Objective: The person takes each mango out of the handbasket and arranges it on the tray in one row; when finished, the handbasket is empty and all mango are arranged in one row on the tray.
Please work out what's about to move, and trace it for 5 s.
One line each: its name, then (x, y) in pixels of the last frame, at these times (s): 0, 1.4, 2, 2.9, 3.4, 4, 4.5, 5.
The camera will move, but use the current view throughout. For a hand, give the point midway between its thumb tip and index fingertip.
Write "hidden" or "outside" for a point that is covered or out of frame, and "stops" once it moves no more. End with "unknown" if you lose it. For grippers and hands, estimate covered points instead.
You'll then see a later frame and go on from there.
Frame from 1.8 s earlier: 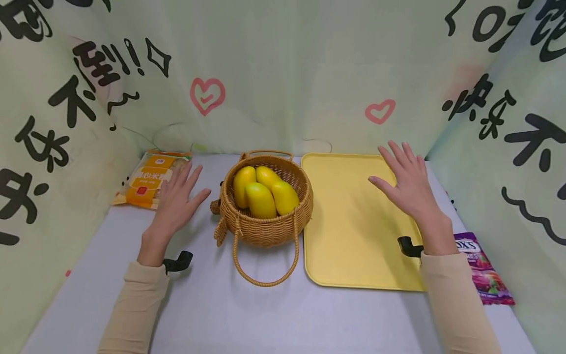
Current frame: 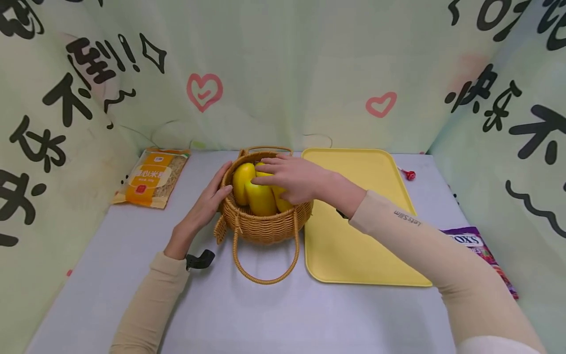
yellow mango: (260, 199) (261, 206) (261, 205) (265, 189) (279, 175) (303, 148) (325, 145) (330, 154)
right hand: (276, 187) (264, 199) (268, 199) (271, 186) (292, 164) (317, 145) (336, 145) (341, 154)

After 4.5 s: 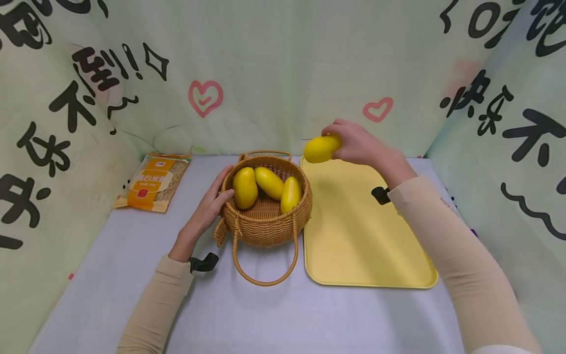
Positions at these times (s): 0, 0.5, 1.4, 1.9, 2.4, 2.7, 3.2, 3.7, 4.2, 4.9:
yellow mango: (322, 148) (326, 157) (320, 167) (314, 166) (314, 165) (317, 165) (309, 164) stops
right hand: (334, 148) (339, 157) (334, 169) (330, 166) (330, 164) (335, 161) (334, 149) (319, 143) (293, 152) (279, 179)

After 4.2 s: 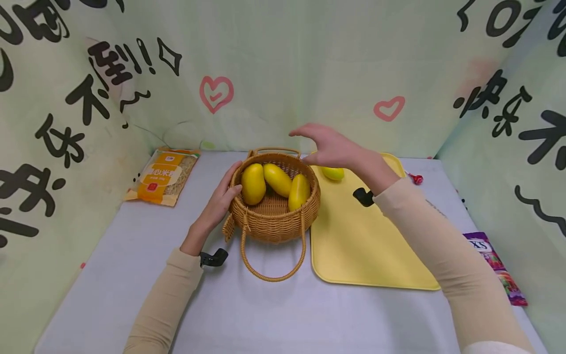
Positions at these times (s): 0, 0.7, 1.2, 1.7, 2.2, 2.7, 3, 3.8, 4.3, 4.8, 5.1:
yellow mango: (299, 193) (299, 193) (299, 193) (294, 201) (293, 205) (284, 207) (282, 206) (285, 182) (300, 166) (318, 153) (331, 149)
right hand: (303, 149) (288, 176) (291, 188) (297, 190) (302, 197) (304, 201) (299, 200) (301, 178) (316, 164) (333, 151) (345, 150)

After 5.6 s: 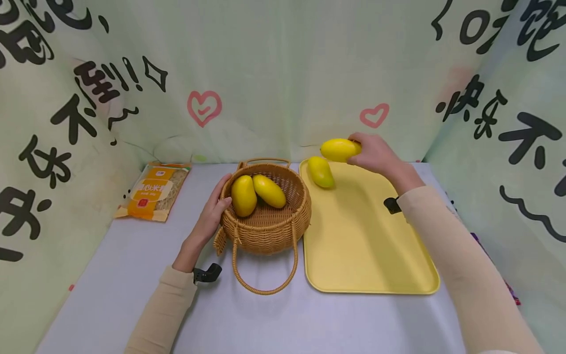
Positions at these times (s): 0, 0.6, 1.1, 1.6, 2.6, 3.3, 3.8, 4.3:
yellow mango: (341, 149) (344, 157) (344, 164) (341, 168) stops
right hand: (354, 152) (357, 161) (358, 168) (352, 174) (355, 164) (341, 148) (317, 149) (291, 164)

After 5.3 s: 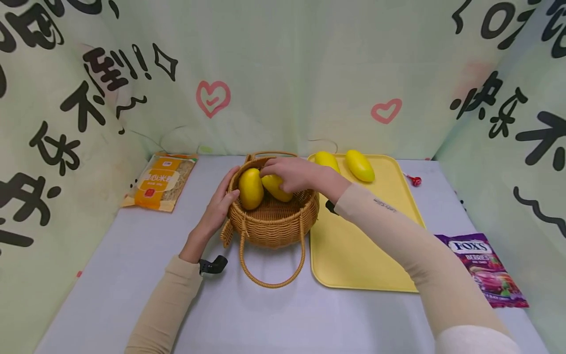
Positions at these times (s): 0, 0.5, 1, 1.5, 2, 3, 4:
yellow mango: (277, 188) (279, 189) (284, 193) (286, 195) (290, 198) (281, 193) (288, 170)
right hand: (279, 181) (279, 184) (279, 186) (281, 187) (287, 188) (292, 183) (302, 168)

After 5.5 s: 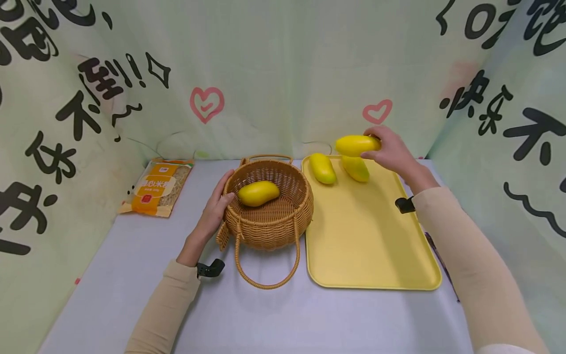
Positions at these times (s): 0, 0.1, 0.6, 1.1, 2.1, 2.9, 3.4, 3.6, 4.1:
yellow mango: (357, 146) (362, 145) (372, 148) (379, 157) (363, 164) (364, 164) (367, 172) (367, 172) hidden
right hand: (368, 146) (372, 146) (381, 149) (389, 159) (373, 167) (370, 163) (354, 154) (346, 152) (316, 156)

